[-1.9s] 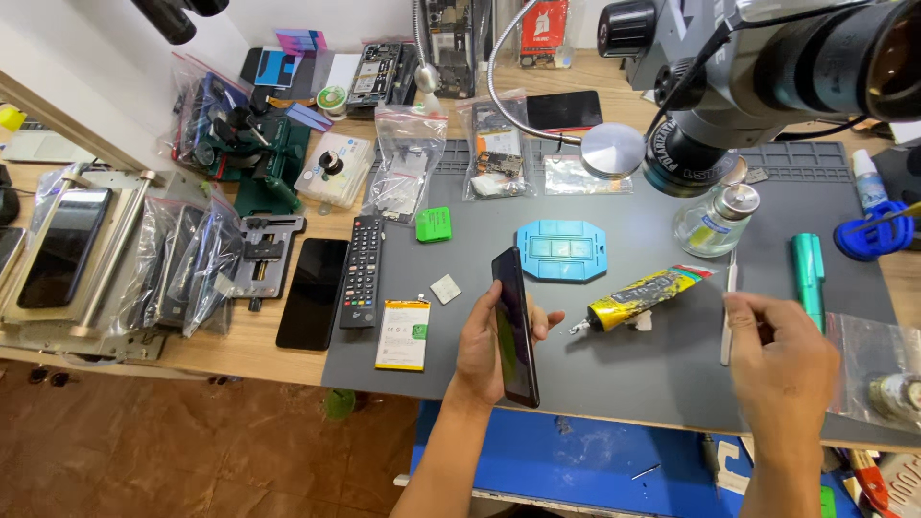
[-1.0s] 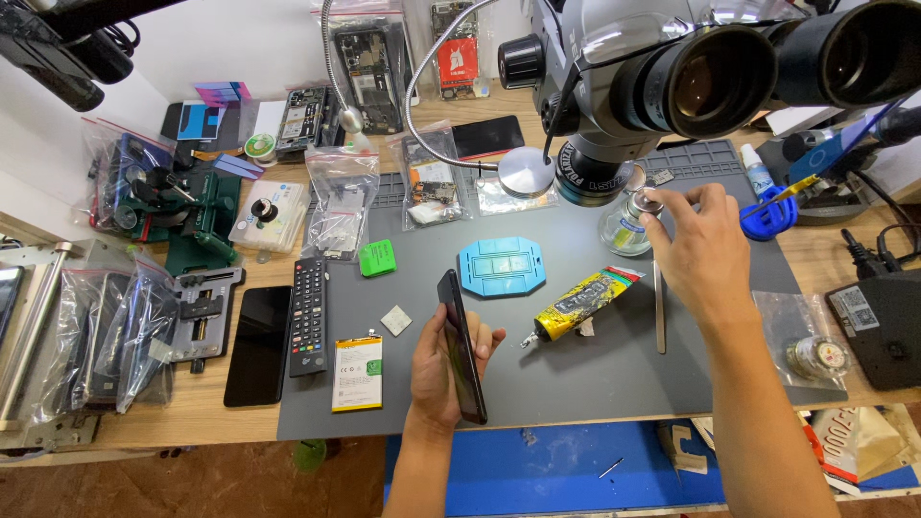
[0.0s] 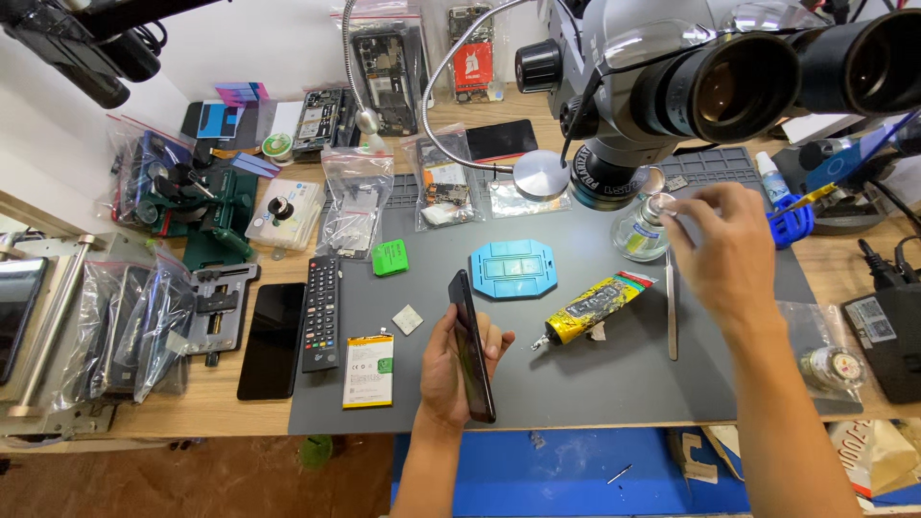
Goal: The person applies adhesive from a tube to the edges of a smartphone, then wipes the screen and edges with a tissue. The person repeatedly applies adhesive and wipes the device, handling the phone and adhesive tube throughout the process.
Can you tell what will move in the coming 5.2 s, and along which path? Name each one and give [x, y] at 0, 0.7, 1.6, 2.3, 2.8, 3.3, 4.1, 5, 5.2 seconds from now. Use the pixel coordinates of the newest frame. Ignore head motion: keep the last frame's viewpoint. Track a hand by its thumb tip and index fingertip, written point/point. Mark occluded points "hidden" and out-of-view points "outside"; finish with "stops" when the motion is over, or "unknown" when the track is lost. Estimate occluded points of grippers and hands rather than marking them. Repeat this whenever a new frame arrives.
black smartphone with purple and green wallpaper: [472, 345] [483, 357] [497, 359] [495, 356] [493, 353] stops
left hand: [455, 307]/[476, 312] [466, 310]/[496, 335] [476, 316]/[500, 306] [474, 316]/[497, 298] [473, 317]/[493, 301] [474, 319]/[494, 306] [473, 318]/[492, 306] [469, 318]/[487, 310] [468, 318]/[486, 313]
right hand: [666, 215]/[674, 206] [612, 290]/[613, 288] [549, 290]/[505, 269] [529, 298]/[497, 278] [528, 307]/[495, 279] [528, 313]/[496, 284] [526, 326]/[494, 297] [526, 338]/[495, 310] [526, 339]/[497, 314]

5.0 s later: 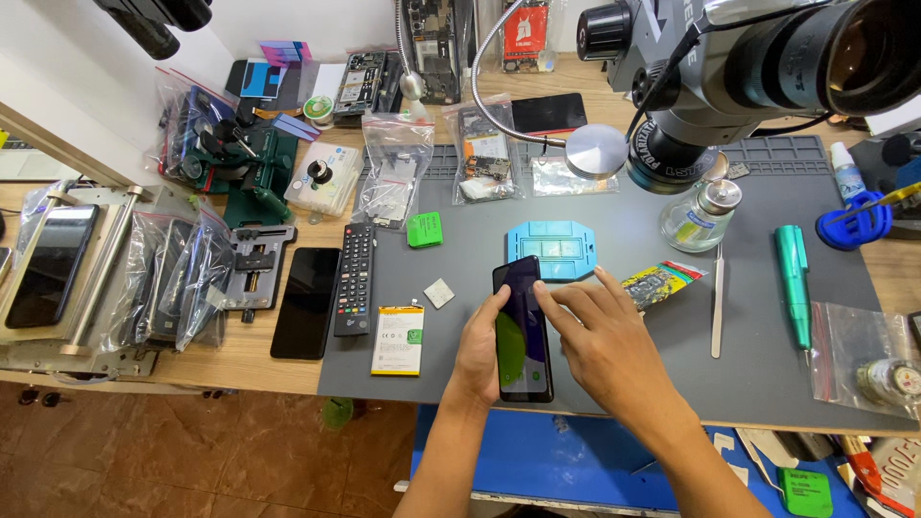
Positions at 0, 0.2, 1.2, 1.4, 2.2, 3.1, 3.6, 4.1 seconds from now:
black smartphone with purple and green wallpaper: [522, 329] [522, 329] [520, 326] [519, 325] [518, 322] [515, 318] stops
left hand: [505, 296]/[524, 289] [504, 295]/[523, 292] [503, 285]/[523, 292] [503, 284]/[526, 293] [501, 283]/[520, 290] [496, 282]/[514, 278] [493, 280]/[512, 281] [487, 280]/[512, 279]
right hand: [564, 321]/[535, 289] [564, 322]/[537, 294] [571, 339]/[536, 309] [571, 341]/[536, 313] [567, 359]/[536, 328] [548, 392]/[539, 351] [556, 399]/[544, 358] [558, 398]/[551, 354]

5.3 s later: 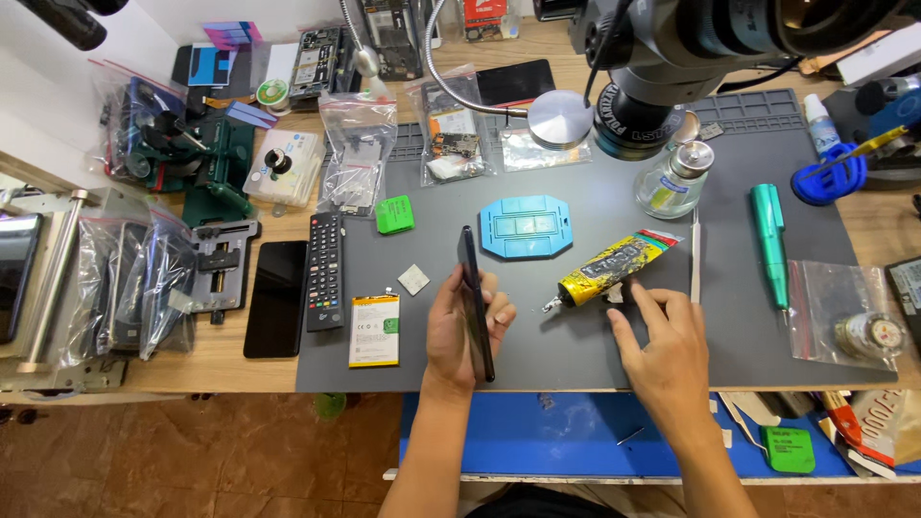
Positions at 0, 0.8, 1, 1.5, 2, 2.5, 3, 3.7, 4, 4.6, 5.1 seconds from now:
black smartphone with purple and green wallpaper: [476, 304] [490, 311] [493, 315] [491, 312] [487, 306] [488, 307] [507, 322] [497, 328] [491, 320] stops
crumpled white tissue: [614, 294] [614, 288] [615, 292] [622, 291] [615, 294] [632, 293] [598, 282] [597, 280] [601, 281] [711, 210] [703, 139]
left hand: [462, 268]/[479, 277] [479, 265]/[489, 287] [483, 265]/[494, 285] [483, 264]/[496, 284] [477, 263]/[491, 277] [480, 264]/[491, 278] [484, 275]/[511, 279] [477, 287]/[500, 285] [466, 285]/[492, 283] [463, 285]/[493, 289] [463, 285]/[495, 291]
right hand: [616, 316]/[634, 282] [617, 294]/[612, 285] [616, 298]/[615, 294] [612, 303]/[625, 309] [632, 295]/[625, 280] [629, 296]/[645, 311] [659, 302]/[656, 348] [596, 286]/[603, 253] [601, 288]/[609, 279] [717, 213]/[719, 196] [707, 153]/[707, 124]

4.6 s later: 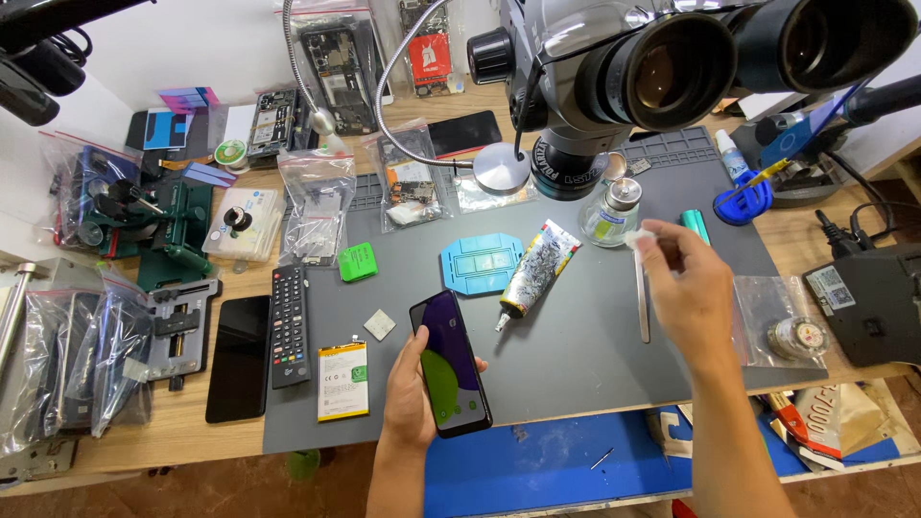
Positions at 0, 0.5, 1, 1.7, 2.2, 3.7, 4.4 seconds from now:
black smartphone with purple and green wallpaper: [450, 364] [452, 364] [451, 364] [448, 360] [436, 339] [423, 367] [425, 382]
crumpled white tissue: [638, 239] [624, 177] [620, 178] [650, 223] hidden [533, 413] [561, 388]
left hand: [424, 329]/[454, 329] [424, 329]/[456, 331] [424, 328]/[454, 331] [419, 330]/[450, 331] [398, 332]/[409, 316] [359, 341]/[418, 312] [361, 335]/[421, 334]
right hand: [643, 241]/[644, 226] [629, 188]/[625, 164] [631, 189]/[619, 177] [665, 227]/[649, 200] [565, 346]/[554, 347] [536, 422]/[527, 390] [564, 396]/[557, 368]

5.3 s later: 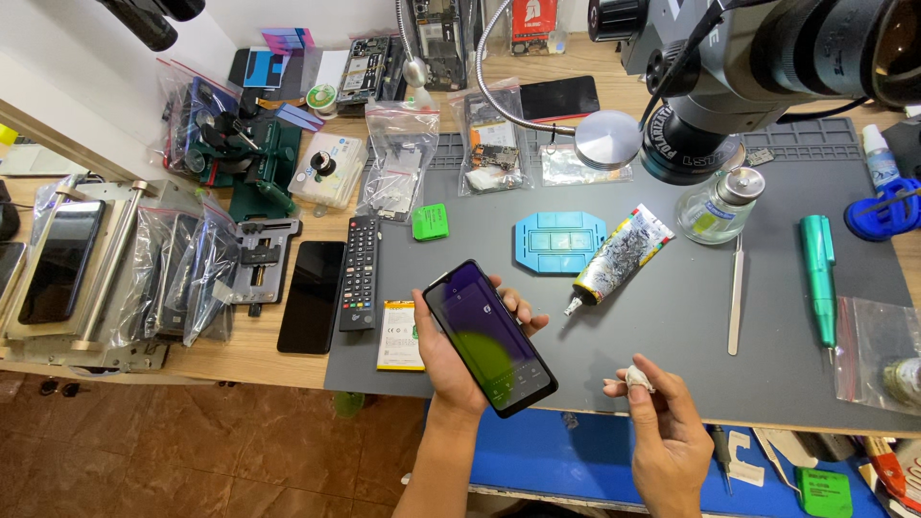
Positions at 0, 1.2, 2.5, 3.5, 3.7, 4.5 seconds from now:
black smartphone with purple and green wallpaper: [489, 338] [557, 326] [594, 357] [578, 337] [567, 337] [513, 329]
crumpled white tissue: [638, 380] [649, 338] [652, 299] [578, 440] [560, 474] [671, 358]
left hand: [414, 291]/[497, 285] [516, 330]/[525, 303] [595, 393]/[592, 341] [574, 373]/[571, 323] [565, 367]/[562, 318] [477, 313]/[474, 285]
right hand: [638, 389]/[636, 358] [663, 341]/[655, 319] [654, 310]/[656, 287] outside/[475, 513] [584, 480]/[551, 465] [690, 361]/[680, 335]

